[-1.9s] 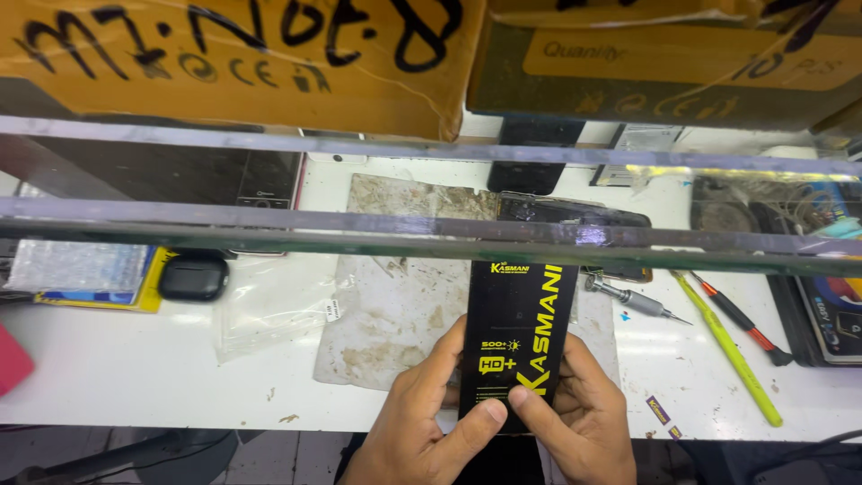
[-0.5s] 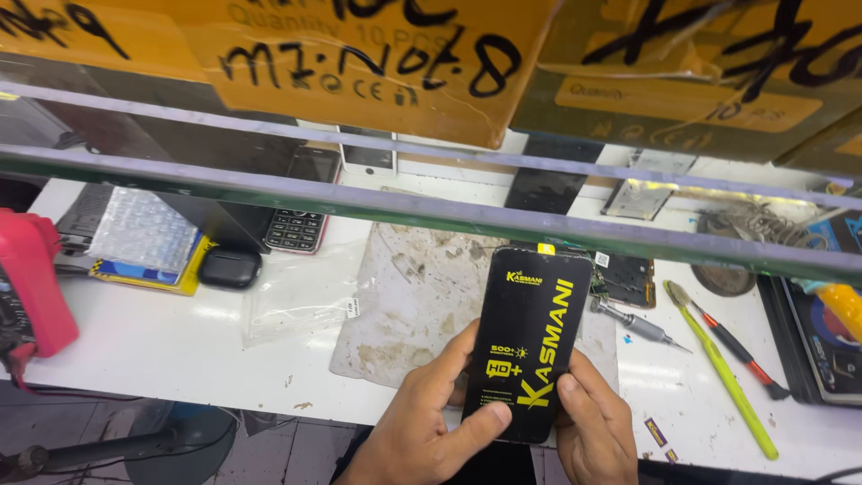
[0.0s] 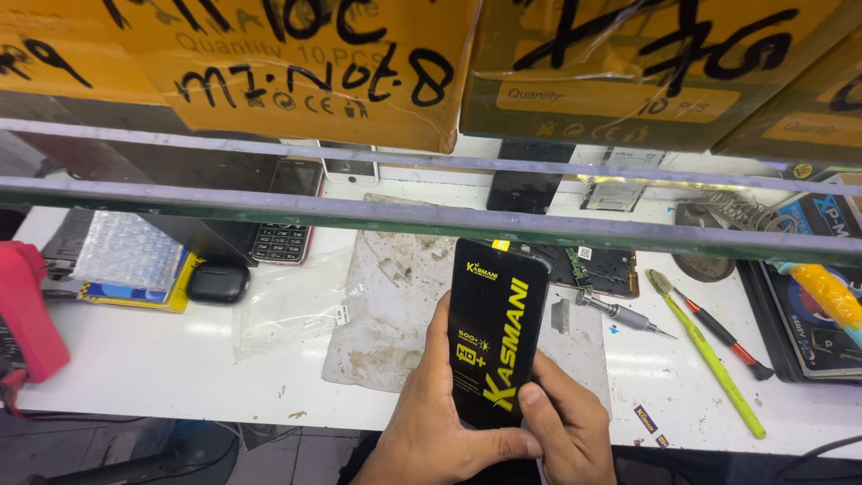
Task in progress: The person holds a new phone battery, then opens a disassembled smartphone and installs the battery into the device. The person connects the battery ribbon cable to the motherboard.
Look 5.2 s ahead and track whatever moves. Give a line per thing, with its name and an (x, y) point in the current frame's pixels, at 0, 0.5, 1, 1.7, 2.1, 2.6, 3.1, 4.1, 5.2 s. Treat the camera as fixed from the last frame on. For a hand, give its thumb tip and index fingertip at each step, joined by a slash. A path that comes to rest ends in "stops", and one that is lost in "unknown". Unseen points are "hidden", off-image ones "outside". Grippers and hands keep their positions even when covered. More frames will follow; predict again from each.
opened smartphone with Kasmani screen film and silver battery: (494, 339) (475, 341) (420, 350) (491, 344) (514, 344) (525, 348) (527, 346) (530, 342) (521, 359)
left hand: (534, 444)/(459, 289) (508, 439)/(458, 295) (421, 461)/(462, 312) (512, 442)/(468, 300) (533, 441)/(472, 298) (533, 442)/(477, 296) (543, 443)/(482, 299) (517, 407)/(482, 301) (515, 450)/(481, 317)
right hand: (536, 384)/(513, 346) (519, 370)/(495, 360) (461, 361)/(460, 325) (537, 367)/(530, 351) (559, 378)/(555, 359) (564, 383)/(557, 372) (572, 379)/(564, 365) (582, 362)/(578, 321) (572, 378)/(567, 336)

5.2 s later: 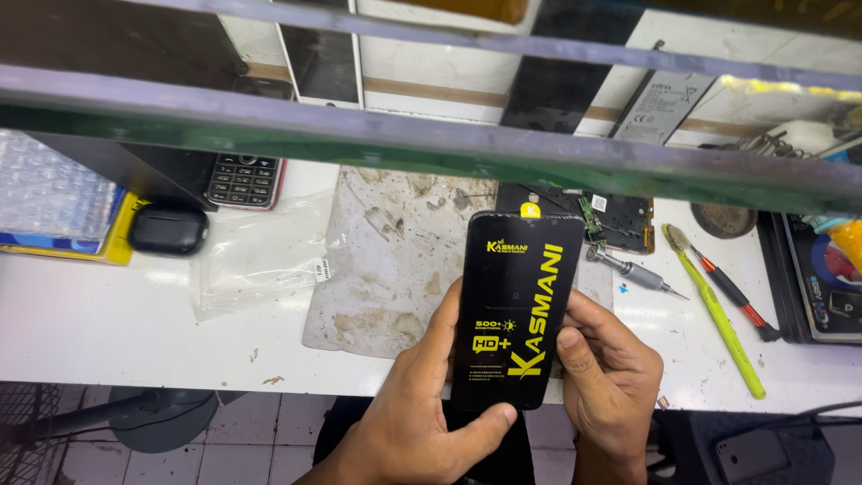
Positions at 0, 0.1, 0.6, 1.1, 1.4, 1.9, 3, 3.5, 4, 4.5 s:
opened smartphone with Kasmani screen film and silver battery: (515, 313) (514, 311) (508, 313) (503, 321) (502, 324) (499, 315) (494, 324) stops
left hand: (506, 409)/(474, 269) (501, 412)/(471, 270) (505, 394)/(467, 273) (499, 398)/(462, 281) (498, 401)/(466, 282) (496, 379)/(466, 274) (496, 376)/(466, 278) (504, 385)/(467, 279) (488, 363)/(463, 282) (495, 351)/(465, 274)
right hand: (566, 333)/(562, 288) (564, 333)/(559, 287) (559, 335)/(556, 291) (555, 341)/(548, 299) (553, 339)/(548, 299) (551, 333)/(545, 293) (547, 338)/(541, 300) (547, 343)/(543, 303) (549, 345)/(542, 304) (539, 347)/(536, 308)

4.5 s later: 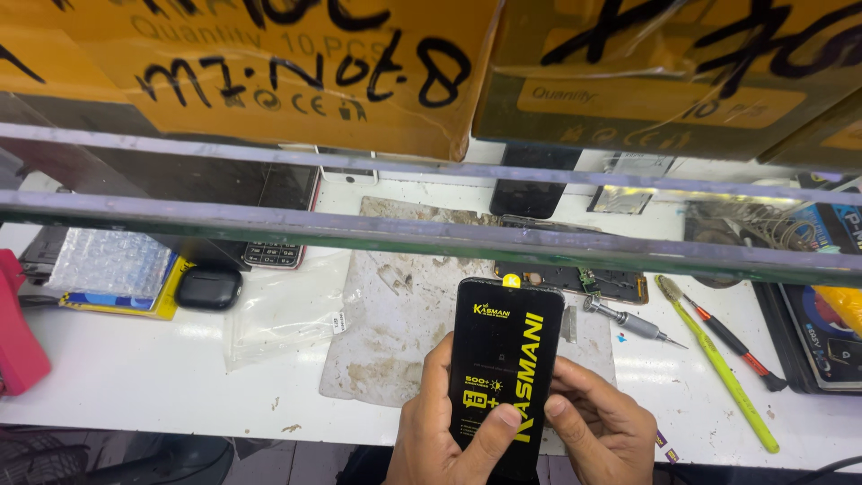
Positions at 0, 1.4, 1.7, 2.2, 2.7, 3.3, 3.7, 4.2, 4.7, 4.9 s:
left hand: (506, 401)/(476, 326) (477, 387)/(476, 333) (509, 415)/(475, 331) (526, 421)/(475, 329) (517, 408)/(473, 327) (511, 402)/(471, 330) (515, 414)/(466, 332) (459, 392)/(466, 336) (462, 390)/(461, 330) (471, 403)/(456, 325)
right hand: (554, 399)/(548, 360) (553, 394)/(550, 357) (554, 394)/(548, 358) (552, 395)/(546, 358) (550, 394)/(546, 358) (549, 398)/(545, 360) (552, 400)/(547, 361) (565, 394)/(555, 356) (561, 394)/(556, 347) (528, 415)/(547, 341)

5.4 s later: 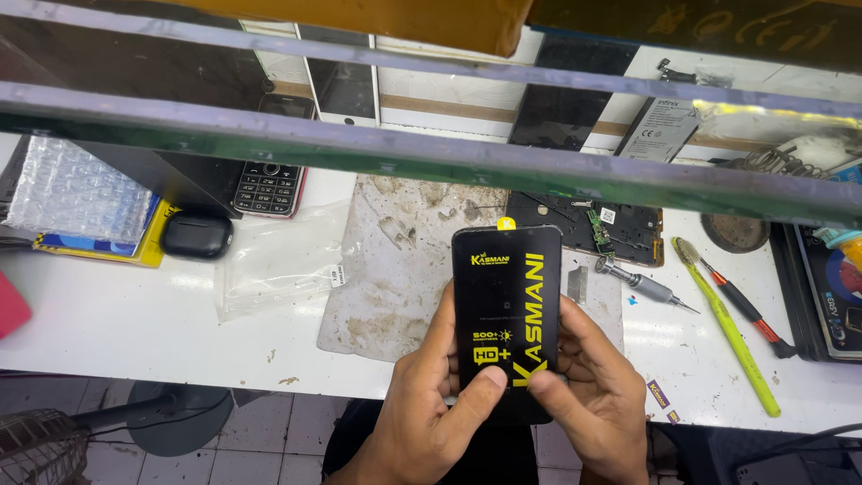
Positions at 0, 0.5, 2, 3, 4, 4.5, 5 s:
opened smartphone with Kasmani screen film and silver battery: (506, 326) (397, 336) (379, 313) (378, 322) (366, 334) (344, 349) (347, 353)
small green circuit board with antenna wire: (599, 230) (599, 230) (599, 230) (604, 235) (504, 359) (455, 420) (443, 425)
left hand: (489, 376)/(458, 273) (385, 375)/(441, 254) (345, 318)/(419, 265) (357, 329)/(423, 266) (346, 356)/(401, 263) (335, 382)/(377, 267) (335, 391)/(382, 269)
right hand: (534, 369)/(548, 288) (496, 375)/(493, 326) (443, 372)/(472, 333) (622, 255)/(636, 246) (573, 465)/(571, 437) (461, 453)/(472, 412) (445, 447)/(449, 433)

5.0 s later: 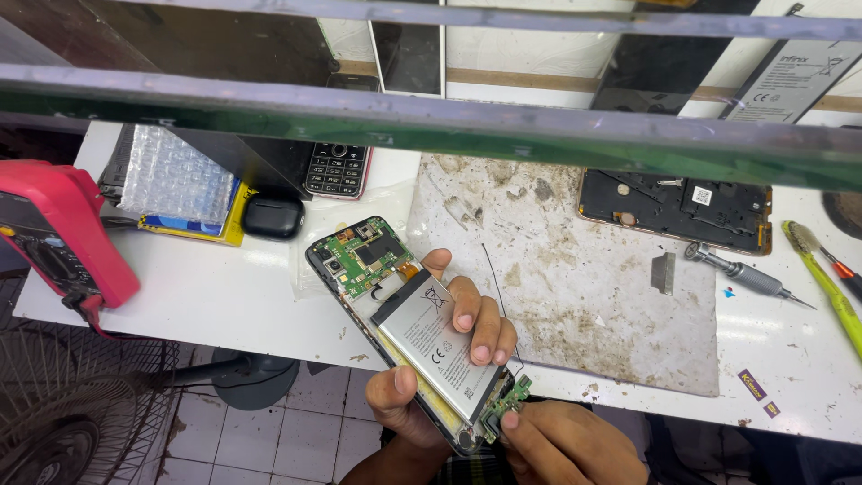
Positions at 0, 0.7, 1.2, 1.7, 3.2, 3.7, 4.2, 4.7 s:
small green circuit board with antenna wire: (504, 407) (499, 414) (501, 417) (497, 416) (577, 446) (549, 426) (691, 387) (516, 414)
right hand: (504, 429)/(510, 416) (502, 434)/(509, 425) (507, 434)/(519, 428) (514, 436)/(511, 419) (599, 447)/(590, 432) (560, 431)/(568, 412) (667, 394)/(714, 395) (539, 431)/(538, 420)

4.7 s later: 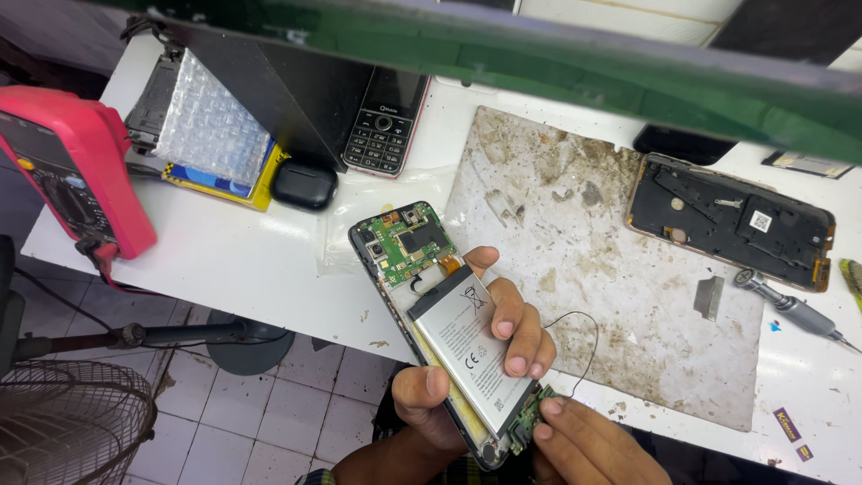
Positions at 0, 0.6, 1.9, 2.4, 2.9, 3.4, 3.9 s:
opened smartphone with Kasmani screen film and silver battery: (448, 330) (452, 332) (467, 334) (499, 319) (565, 292) (586, 285) (587, 291)
small green circuit board with antenna wire: (528, 418) (534, 424) (519, 452) (546, 433) (586, 404) (602, 403) (609, 404)
left hand: (438, 371)/(494, 249) (442, 373)/(497, 247) (439, 382)/(545, 243) (478, 314)/(581, 248) (572, 390)/(530, 240) (583, 407)/(531, 238) (583, 400)/(538, 244)
right hand: (543, 436)/(546, 425) (534, 456)/(534, 434) (585, 435)/(551, 411) (597, 411)/(566, 406) (612, 390)/(595, 357) (647, 387)/(654, 368) (665, 400)/(694, 398)

